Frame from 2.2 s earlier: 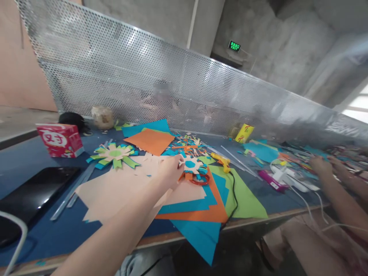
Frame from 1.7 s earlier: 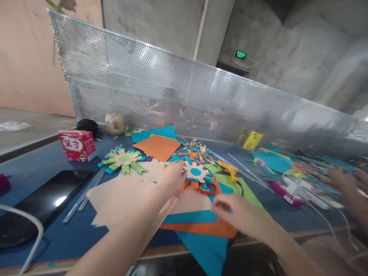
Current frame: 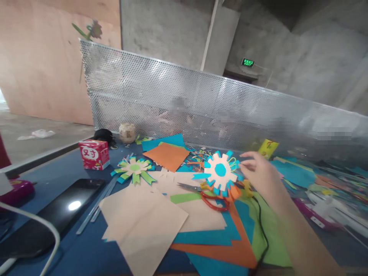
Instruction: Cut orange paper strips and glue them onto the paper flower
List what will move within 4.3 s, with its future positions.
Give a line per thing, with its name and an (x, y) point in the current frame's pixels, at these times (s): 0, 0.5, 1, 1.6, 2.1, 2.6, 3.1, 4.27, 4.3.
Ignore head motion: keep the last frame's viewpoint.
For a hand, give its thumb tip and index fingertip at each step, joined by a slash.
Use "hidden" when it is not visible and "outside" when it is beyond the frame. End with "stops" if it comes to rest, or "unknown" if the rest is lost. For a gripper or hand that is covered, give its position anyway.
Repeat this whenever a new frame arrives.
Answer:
blue, beige and orange paper flower: (220, 170) (209, 185) (185, 175) (184, 169) (187, 169) (184, 174) (186, 175) (193, 162) (196, 160)
right hand: (240, 166)/(240, 158) (226, 153)/(223, 148) (210, 160)/(204, 159) (203, 171)/(202, 166) (205, 170)/(204, 161) (203, 175)/(202, 163) (206, 168)/(201, 168) (211, 166)/(213, 161) (213, 165)/(216, 160)

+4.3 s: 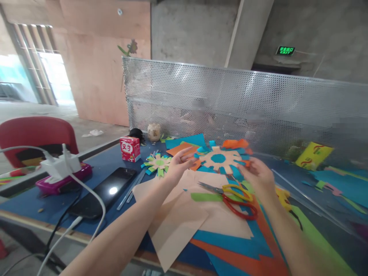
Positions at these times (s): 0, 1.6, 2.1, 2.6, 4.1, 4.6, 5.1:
blue, beige and orange paper flower: (219, 159) (204, 197) stops
orange paper square: (181, 148) (191, 149) (203, 124) (189, 137) (203, 151) (201, 132) (186, 126)
red and yellow scissors: (233, 198) (238, 200) (240, 199) (263, 167) (246, 162) (257, 158) (246, 188)
left hand: (196, 160)/(193, 149) (201, 160)/(199, 155) (182, 139)/(184, 134) (173, 146)/(169, 143) (181, 152)/(181, 144) (182, 149)/(183, 147) (172, 144)/(173, 141)
right hand: (238, 166)/(241, 161) (247, 209)/(233, 190) (254, 206)/(240, 195) (275, 170)/(268, 167) (228, 159)/(236, 159) (238, 153)/(241, 160) (234, 184)/(233, 184)

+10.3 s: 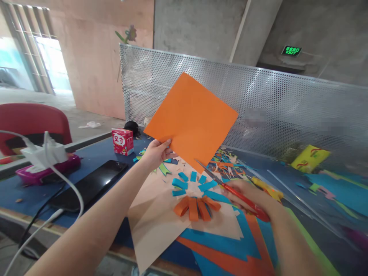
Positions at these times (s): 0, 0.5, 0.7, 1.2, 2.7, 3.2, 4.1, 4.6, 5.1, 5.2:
orange paper square: (191, 123) (193, 122) (193, 123) (193, 122) (197, 124) (198, 125) (200, 126) (201, 126) (203, 128) (204, 128)
left hand: (172, 141)/(173, 138) (173, 142)/(175, 139) (173, 142)/(175, 139) (173, 142)/(174, 138) (177, 144)/(177, 141) (177, 144)/(177, 141) (178, 145)/(179, 141) stops

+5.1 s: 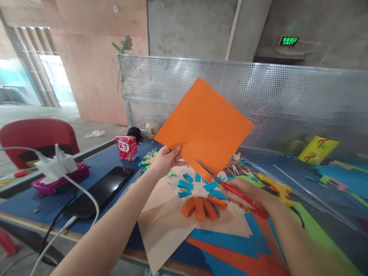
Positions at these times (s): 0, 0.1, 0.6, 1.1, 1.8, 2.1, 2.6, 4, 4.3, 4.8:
orange paper square: (204, 128) (204, 129) (205, 130) (205, 131) (206, 131) (207, 131) (198, 126) (209, 133) stops
right hand: (220, 186)/(230, 197) (220, 188)/(230, 197) (218, 188)/(228, 198) (218, 187)/(226, 195) (216, 187)/(226, 195) (216, 187)/(226, 197) (217, 188)/(227, 197) (214, 189)/(226, 198) stops

